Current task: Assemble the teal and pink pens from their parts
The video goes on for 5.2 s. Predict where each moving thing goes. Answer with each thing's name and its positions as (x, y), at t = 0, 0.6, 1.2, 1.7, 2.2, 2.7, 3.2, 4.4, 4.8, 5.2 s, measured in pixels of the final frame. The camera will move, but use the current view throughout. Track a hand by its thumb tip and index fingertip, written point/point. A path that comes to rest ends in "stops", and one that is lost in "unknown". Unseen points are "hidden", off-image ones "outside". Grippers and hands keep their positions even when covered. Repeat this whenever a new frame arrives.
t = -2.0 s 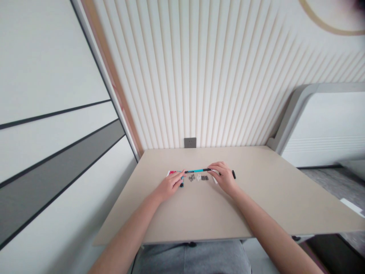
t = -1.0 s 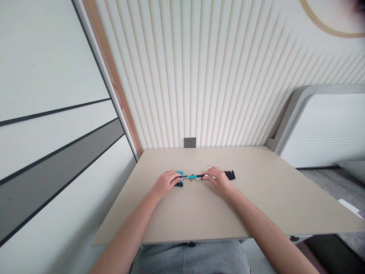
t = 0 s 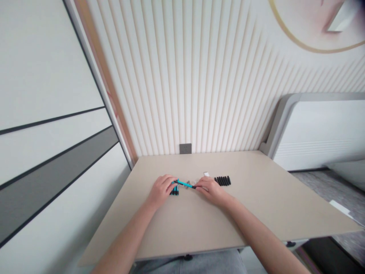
teal pen with black grip: (185, 184) (240, 155) (249, 154) stops
left hand: (176, 185)/(177, 179) (170, 181)/(173, 179) (170, 181)/(173, 179) (166, 178)/(168, 179) (170, 187)/(171, 179) (172, 201)/(173, 179) (174, 197)/(176, 179) (175, 185)/(178, 181) stops
right hand: (198, 189)/(194, 188) (246, 161)/(245, 163) (255, 158)/(255, 160) (255, 159)/(256, 160) (228, 161)/(226, 158) (228, 168)/(224, 167) (224, 170)/(221, 169) (220, 171)/(216, 171) (210, 176)/(206, 175) (198, 184)/(194, 183)

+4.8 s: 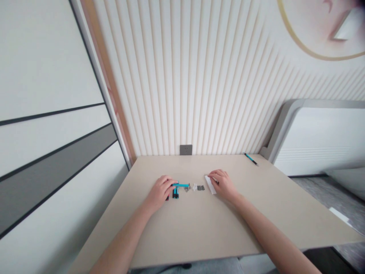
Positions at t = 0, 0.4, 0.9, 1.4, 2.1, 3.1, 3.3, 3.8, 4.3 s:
teal pen barrel: (181, 185) (180, 187) (182, 188) (181, 189) (183, 190) (187, 190) (187, 190) (185, 186) (182, 181)
left hand: (174, 186)/(178, 184) (175, 188)/(179, 185) (177, 191)/(177, 189) (177, 191)/(176, 190) (179, 192)/(178, 191) (179, 193)/(180, 190) (179, 193)/(181, 190) (179, 189)/(180, 187) (178, 187)/(178, 185)
right hand: (211, 179)/(207, 178) (199, 187)/(195, 186) (196, 191)/(194, 190) (196, 189)/(195, 190) (198, 193)/(194, 193) (198, 191)/(195, 190) (199, 191)/(195, 188) (209, 179)/(205, 180) (213, 182)/(212, 183)

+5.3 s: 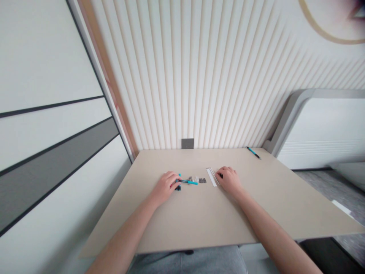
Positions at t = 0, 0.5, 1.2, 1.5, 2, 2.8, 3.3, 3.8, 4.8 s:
thin white ink refill: hidden hidden hidden hidden hidden (217, 165) (208, 177) (201, 179) (201, 178)
right hand: (217, 173)/(217, 177) (217, 174)/(217, 178) (215, 173)/(216, 177) (214, 174)/(215, 177) (215, 174)/(216, 178) (218, 168)/(214, 163) (210, 175)/(206, 174) (207, 180)/(203, 179) (207, 179)/(205, 179)

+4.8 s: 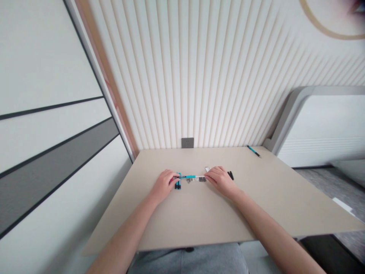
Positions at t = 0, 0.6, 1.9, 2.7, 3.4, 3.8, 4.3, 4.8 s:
right hand: (206, 178)/(205, 178) (204, 181)/(203, 182) (212, 171)/(208, 170) (213, 173)/(211, 174) (206, 181)/(204, 178) (207, 178)/(205, 176) (209, 175)/(204, 173) (209, 176)/(204, 172)

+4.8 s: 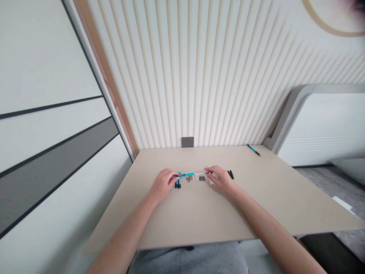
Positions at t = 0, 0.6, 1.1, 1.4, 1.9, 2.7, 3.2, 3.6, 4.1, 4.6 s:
black pen grip: hidden hidden (221, 176) (220, 175) (212, 173) (204, 178) stops
right hand: (208, 175)/(204, 171) (206, 178)/(202, 171) (220, 172)/(220, 173) (215, 175)/(215, 176) (213, 174)/(208, 172) (206, 181)/(201, 178) (204, 182)/(200, 179) (203, 182)/(199, 179) (204, 183)/(199, 177) (206, 179)/(206, 186)

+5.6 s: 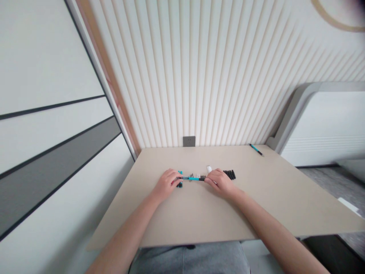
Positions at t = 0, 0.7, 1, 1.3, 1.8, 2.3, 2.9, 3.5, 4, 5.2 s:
teal pen barrel: (190, 179) (189, 177) (189, 179) (185, 173) (186, 175) (187, 175) (185, 173) (186, 173) (186, 174) (187, 177)
black pen grip: (203, 180) (203, 178) (203, 179) (199, 173) (200, 176) (201, 176) (199, 171) (200, 171) (200, 174) (201, 177)
small metal pen tip: hidden hidden hidden hidden hidden hidden (213, 168) (208, 169) (207, 173) (207, 178)
right hand: (206, 180)/(206, 183) (205, 182)/(203, 178) (205, 181)/(203, 179) (205, 179)/(202, 176) (193, 180)/(189, 178) (192, 181)/(191, 181) (213, 170)/(212, 170) (211, 171)/(209, 170) (208, 174)/(207, 174) (208, 177)/(210, 184)

